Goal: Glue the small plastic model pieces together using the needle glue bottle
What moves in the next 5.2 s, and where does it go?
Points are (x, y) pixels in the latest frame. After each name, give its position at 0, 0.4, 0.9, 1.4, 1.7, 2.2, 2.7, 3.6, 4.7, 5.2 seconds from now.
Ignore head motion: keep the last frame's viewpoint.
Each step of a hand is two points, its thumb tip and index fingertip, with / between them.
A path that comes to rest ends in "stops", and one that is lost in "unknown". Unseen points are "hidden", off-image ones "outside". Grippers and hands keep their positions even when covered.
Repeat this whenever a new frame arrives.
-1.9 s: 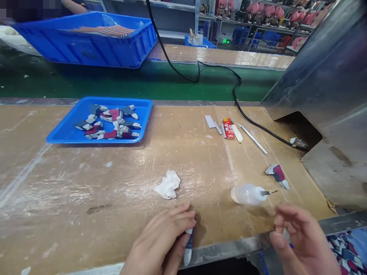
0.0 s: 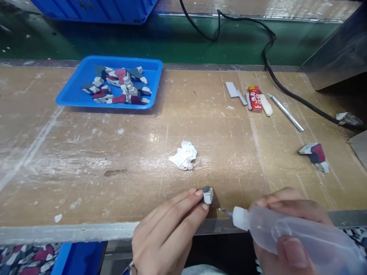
translucent needle glue bottle: (298, 238) (278, 224) (303, 240) (332, 260) (339, 265) (335, 270) (317, 265) (361, 204) (286, 180) (286, 180)
gray, white and maroon model piece: (207, 196) (207, 196) (207, 196) (217, 215) (217, 211) (217, 207) (217, 205) (211, 208) outside outside
left hand: (190, 216)/(207, 212) (193, 217)/(208, 214) (193, 215)/(207, 214) (211, 228)/(218, 215) (210, 222)/(215, 212) (209, 213)/(214, 212) (208, 208)/(217, 208) (207, 219)/(210, 197) unknown
right hand: (277, 241)/(268, 213) (262, 219)/(258, 205) (294, 231)/(280, 208) (308, 254)/(294, 222) (314, 266)/(299, 234) (294, 254)/(285, 229) (267, 242)/(276, 222) outside/(330, 181) outside/(222, 268) unknown

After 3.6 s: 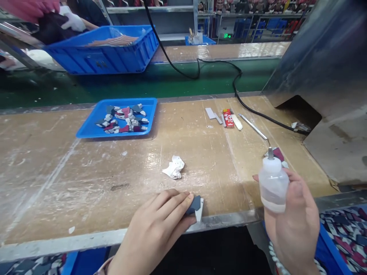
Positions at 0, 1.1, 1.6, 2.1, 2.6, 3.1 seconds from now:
translucent needle glue bottle: (274, 182) (242, 176) stops
gray, white and maroon model piece: (196, 207) (221, 274) outside outside outside hidden
left hand: (193, 216)/(195, 198) outside/(216, 262) outside outside outside outside
right hand: (289, 182)/(275, 173) outside/(206, 256) unknown

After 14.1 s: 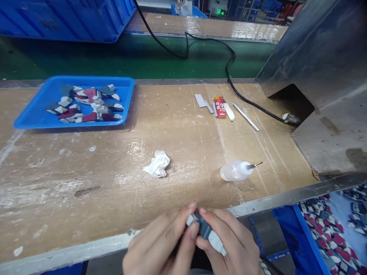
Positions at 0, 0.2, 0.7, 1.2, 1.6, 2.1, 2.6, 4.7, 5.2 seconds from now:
translucent needle glue bottle: (236, 171) (236, 171) (235, 172) (237, 177) stops
gray, white and maroon model piece: (205, 231) (181, 214) (170, 200) (178, 205) (179, 205) (178, 203) (182, 207) hidden (181, 210)
right hand: (197, 242)/(195, 214) (193, 248)/(203, 208) (221, 182)/(232, 159) (221, 181)/(227, 170) (221, 182)/(228, 171) (250, 196)/(268, 193) (192, 213)/(187, 210) unknown

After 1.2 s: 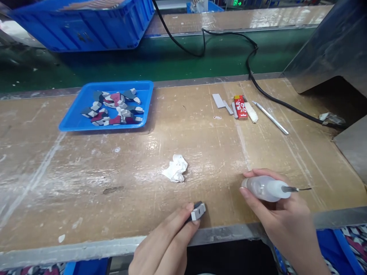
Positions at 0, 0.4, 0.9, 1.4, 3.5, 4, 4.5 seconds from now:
gray, white and maroon model piece: (197, 212) (198, 212) (197, 210) (202, 215) hidden (200, 217) (201, 225)
left hand: (180, 229)/(198, 223) (184, 231)/(200, 227) (191, 220)/(192, 228) (194, 233)/(203, 223) unknown
right hand: (243, 190)/(250, 177) (244, 191)/(251, 179) (283, 214)/(309, 215) (212, 223)/(207, 219) unknown

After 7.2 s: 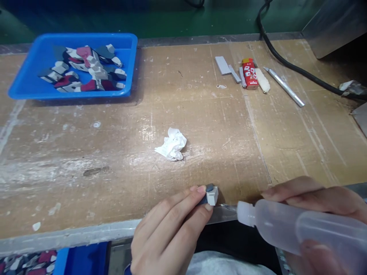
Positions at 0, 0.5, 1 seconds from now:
translucent needle glue bottle: (305, 229) (306, 222) (305, 240)
gray, white and maroon model piece: (210, 195) (216, 198) (222, 202)

